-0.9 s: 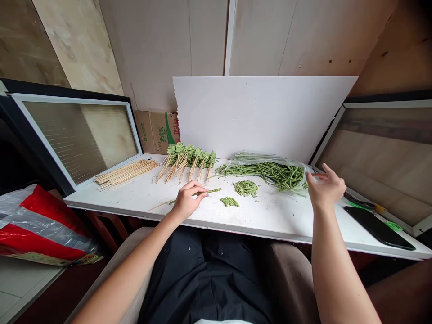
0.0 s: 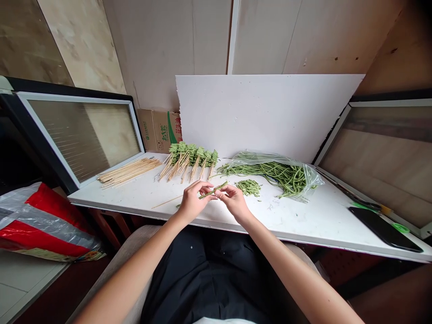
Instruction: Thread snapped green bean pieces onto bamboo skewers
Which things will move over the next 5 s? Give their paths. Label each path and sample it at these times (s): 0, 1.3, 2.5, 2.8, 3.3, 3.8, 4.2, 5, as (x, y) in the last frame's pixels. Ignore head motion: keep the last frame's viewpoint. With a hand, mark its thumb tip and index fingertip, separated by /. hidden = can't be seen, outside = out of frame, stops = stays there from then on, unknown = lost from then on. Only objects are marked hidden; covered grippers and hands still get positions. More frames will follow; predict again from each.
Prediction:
long green bean: (213, 191) (212, 193) (196, 188) (197, 188) (196, 188) (196, 189) (196, 189) (208, 192)
left hand: (217, 195)/(213, 188) (218, 194)/(216, 195) (202, 182)/(204, 181) (203, 182)/(205, 182) (205, 183)/(206, 184) (206, 185)/(207, 185) (207, 186)/(209, 186) (216, 194)/(212, 183)
right hand: (215, 192)/(217, 194) (218, 194)/(223, 198) (238, 194)/(240, 198) (241, 198)/(239, 201) (241, 201)/(238, 193) (241, 198)/(240, 191) (239, 190)/(239, 183) (221, 189)/(216, 185)

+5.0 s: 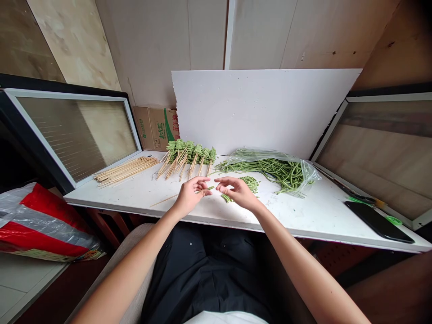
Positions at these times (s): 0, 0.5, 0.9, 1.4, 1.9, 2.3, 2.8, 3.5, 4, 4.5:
left hand: (214, 191)/(210, 180) (215, 193)/(210, 183) (214, 192)/(212, 190) (213, 193)/(213, 192) (210, 192)/(213, 196) (213, 194)/(215, 198) (216, 190)/(215, 192) (209, 187)/(208, 187) (210, 189)/(209, 190) (210, 190)/(209, 191)
right hand: (219, 186)/(215, 182) (215, 189)/(213, 187) (214, 189)/(212, 190) (215, 191)/(214, 192) (213, 193)/(214, 194) (216, 196)/(217, 198) (217, 187)/(218, 190) (243, 169)/(244, 177) (243, 171)/(242, 176) (256, 184)/(254, 186)

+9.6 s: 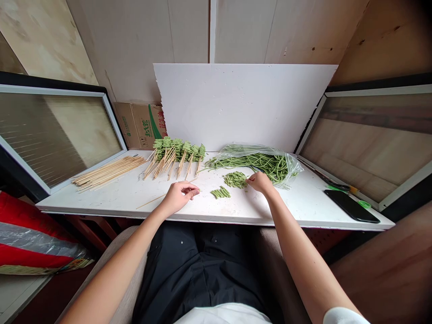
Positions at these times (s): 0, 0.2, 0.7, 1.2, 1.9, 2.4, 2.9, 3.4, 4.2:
long green bean: (188, 191) (188, 191) (188, 191) (188, 191) (188, 191) (188, 191) (196, 191) (200, 193) (197, 190)
left hand: (201, 191)/(199, 191) (201, 190)/(199, 191) (201, 190)/(199, 191) (200, 190)/(199, 191) (201, 190)/(199, 192) (201, 191)/(200, 192) (203, 193)/(201, 187) (206, 197)/(203, 181) (200, 191)/(202, 193)
right hand: (247, 181)/(248, 184) (245, 180)/(246, 183) (246, 181)/(243, 182) (244, 179)/(241, 181) (235, 176)/(234, 180) (232, 187)/(234, 187) (230, 192)/(232, 190) (199, 198)/(198, 196) (203, 190)/(200, 190)

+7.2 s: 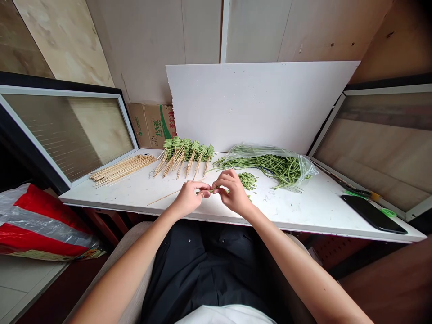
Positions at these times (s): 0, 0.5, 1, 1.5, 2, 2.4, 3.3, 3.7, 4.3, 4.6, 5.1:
long green bean: (205, 190) (206, 191) (199, 187) (203, 190) (207, 189) (207, 192) (195, 190) (197, 193) stops
bamboo skewer with a few bean pieces: (173, 193) (173, 193) (173, 193) (173, 193) (173, 193) (173, 193) (173, 193) (173, 193) (182, 188) stops
left hand: (209, 191)/(212, 195) (211, 189)/(212, 195) (203, 179)/(203, 182) (208, 185)/(207, 180) (213, 190)/(212, 188) (213, 191)/(210, 201) (206, 192)/(204, 191) (203, 196)/(204, 193) (181, 189)/(181, 188) (177, 190)/(176, 192) (175, 189)/(176, 192)
right hand: (216, 186)/(210, 190) (211, 188)/(212, 190) (243, 181)/(241, 182) (229, 187)/(227, 181) (212, 191)/(210, 190) (213, 187)/(210, 191) (241, 181)/(242, 183) (247, 195)/(248, 192) (238, 193)/(238, 194) stops

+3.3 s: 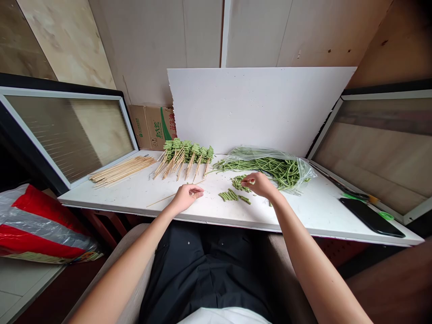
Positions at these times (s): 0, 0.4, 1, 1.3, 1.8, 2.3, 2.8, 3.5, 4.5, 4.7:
bamboo skewer with a few bean pieces: (171, 196) (171, 196) (183, 189) (182, 190) (182, 190) (190, 178) (201, 177) (201, 178) (204, 178) (205, 178)
snapped green bean piece: hidden hidden hidden (236, 194) (236, 192) (233, 175) (232, 167) (230, 166) (226, 168) (221, 172)
left hand: (206, 194)/(204, 192) (203, 198)/(203, 195) (180, 190)/(180, 189) (176, 192)/(176, 194) (175, 190)/(175, 193) (179, 182)/(180, 184) (187, 181)/(189, 183) (187, 182)/(189, 184) (191, 182)/(194, 185) (192, 183)/(195, 186)
right hand: (241, 184)/(241, 185) (246, 197)/(248, 194) (237, 195)/(237, 196) (236, 195)/(237, 196) (237, 195)/(235, 195) (235, 176)/(235, 176) (236, 171)/(234, 171) (234, 173)/(232, 171) (226, 176)/(229, 175) (222, 179)/(224, 178)

